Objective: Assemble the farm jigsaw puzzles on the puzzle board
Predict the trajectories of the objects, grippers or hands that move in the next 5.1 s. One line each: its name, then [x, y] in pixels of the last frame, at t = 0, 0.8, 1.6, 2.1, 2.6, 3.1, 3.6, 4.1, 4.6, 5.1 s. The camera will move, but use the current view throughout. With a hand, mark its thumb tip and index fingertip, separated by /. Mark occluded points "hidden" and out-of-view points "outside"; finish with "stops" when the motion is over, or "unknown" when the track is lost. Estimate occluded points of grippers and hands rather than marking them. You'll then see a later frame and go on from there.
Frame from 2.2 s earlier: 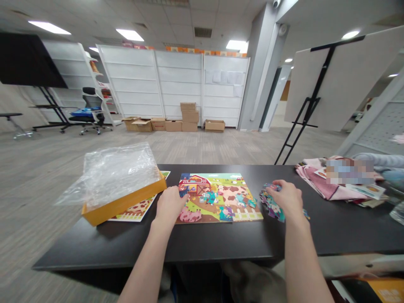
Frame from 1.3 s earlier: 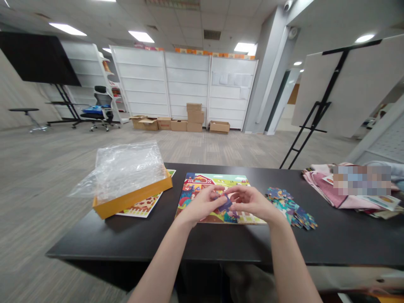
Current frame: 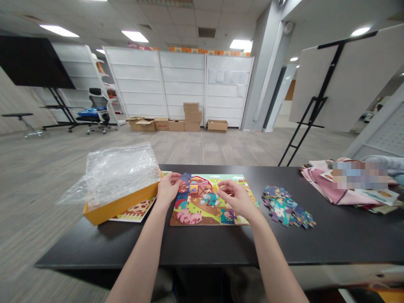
left hand: [181, 181]/[181, 177] [180, 186]/[186, 182] [187, 187]/[189, 181] [186, 185]/[187, 181] [189, 192]/[182, 191] [188, 192]/[181, 193] [188, 192]/[181, 193] [190, 188]/[182, 183] [187, 185]/[184, 181] [178, 183]/[176, 181]
right hand: [217, 192]/[218, 187] [215, 194]/[215, 192] [215, 195]/[214, 194] [215, 196]/[214, 195] [217, 195]/[216, 195] [219, 195]/[218, 196] [231, 191]/[230, 191] [273, 191]/[283, 188] [276, 216]/[279, 207] [278, 221]/[278, 210]

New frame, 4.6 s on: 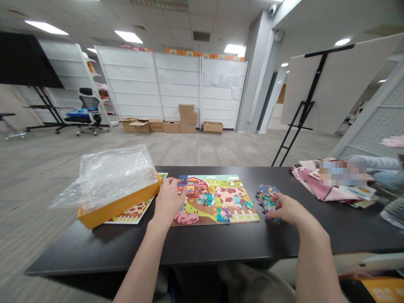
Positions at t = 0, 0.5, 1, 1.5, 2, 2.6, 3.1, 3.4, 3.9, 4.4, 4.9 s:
teal, pink and white puzzle piece: hidden [272, 202] [274, 203] [258, 188] [250, 193] [242, 200] [232, 202] [225, 202] [225, 199] stops
left hand: [184, 186]/[181, 182] [175, 184]/[173, 182] [176, 185]/[174, 183] [184, 187]/[183, 186] [189, 188]/[188, 187] [228, 227]/[228, 211] [222, 225]/[222, 211] [213, 217]/[212, 205] [208, 205]/[211, 198] stops
right hand: [269, 213]/[271, 205] [271, 218]/[271, 207] [271, 205]/[273, 204] [256, 188]/[257, 187] [250, 190]/[249, 187] [241, 204]/[237, 203] [237, 206]/[227, 200] [229, 208]/[223, 199] [228, 203]/[224, 196] [227, 201]/[223, 194] [224, 202]/[220, 195]

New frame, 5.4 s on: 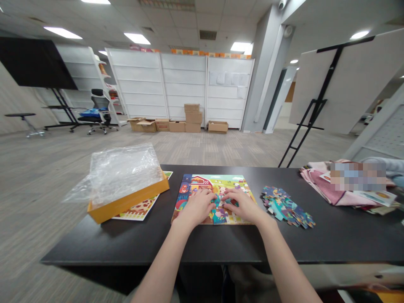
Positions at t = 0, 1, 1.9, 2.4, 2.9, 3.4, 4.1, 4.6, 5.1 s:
teal and purple puzzle piece: hidden [243, 200] [243, 195] [241, 194] [238, 199] [237, 201] stops
left hand: [214, 204]/[216, 201] [215, 203]/[217, 200] [214, 202]/[216, 198] [211, 201]/[214, 196] [214, 199]/[217, 199] [215, 200]/[215, 200] [217, 198]/[216, 199] [226, 203]/[224, 202] [232, 209]/[232, 206]
right hand: [225, 205]/[221, 202] [241, 208]/[237, 195] [243, 195]/[242, 187] [243, 196]/[240, 188] [238, 195]/[239, 194] [240, 199]/[239, 198] [236, 201]/[235, 200] [236, 199]/[235, 198] [240, 198]/[238, 199]

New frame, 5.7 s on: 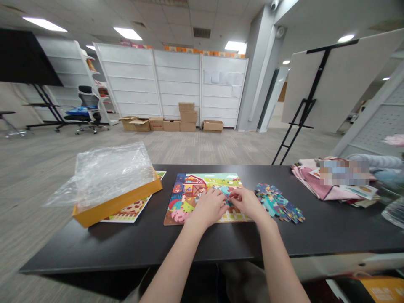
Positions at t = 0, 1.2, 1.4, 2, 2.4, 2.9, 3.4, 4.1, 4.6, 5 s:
turquoise and white puzzle piece: hidden [273, 203] [271, 202] [271, 201] [239, 199] [221, 196] [216, 195] [220, 197] stops
left hand: [227, 206]/[225, 203] [225, 206]/[228, 202] [225, 206]/[228, 201] [226, 206]/[227, 201] [234, 201]/[236, 194] [218, 193]/[217, 186] [210, 190]/[213, 185] [213, 197]/[215, 196] [213, 197]/[215, 195] [213, 193]/[214, 192]
right hand: [232, 198]/[229, 199] [276, 200]/[280, 199] [266, 209]/[273, 201] [271, 197]/[274, 199] [238, 195]/[237, 198] [227, 192]/[228, 197] [240, 188]/[239, 190] [234, 195]/[234, 197] stops

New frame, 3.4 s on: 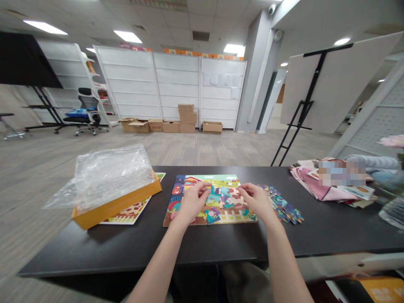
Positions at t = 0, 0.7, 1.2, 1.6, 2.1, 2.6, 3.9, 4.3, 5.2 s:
turquoise and white puzzle piece: [215, 196] [219, 199] [221, 197] [219, 197] [221, 197] [220, 197] [228, 198] stops
left hand: [209, 191]/[212, 186] [212, 198]/[215, 197] [213, 198]/[214, 197] [212, 195]/[213, 193] [212, 198]/[214, 197] [213, 192]/[213, 192] [225, 207]/[222, 200] [224, 208]/[223, 201] [225, 212]/[223, 206]
right hand: [239, 189]/[238, 191] [233, 196]/[233, 198] [232, 197]/[232, 200] [233, 197]/[233, 200] [231, 198]/[231, 200] [231, 196]/[230, 199] [239, 198]/[239, 196] [239, 197]/[239, 194] [236, 195]/[237, 194]

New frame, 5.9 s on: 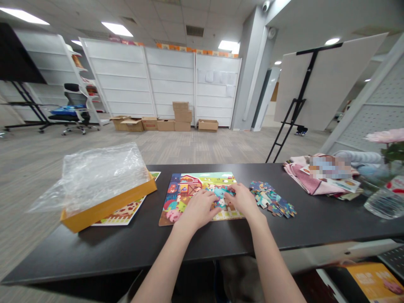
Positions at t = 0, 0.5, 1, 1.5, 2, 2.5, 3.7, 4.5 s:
right hand: [226, 193]/[228, 191] [227, 192]/[225, 189] [225, 196]/[221, 191] [232, 194]/[223, 192] [251, 186]/[250, 185] [264, 203]/[267, 197] [235, 199]/[233, 191] [240, 199]/[237, 197]

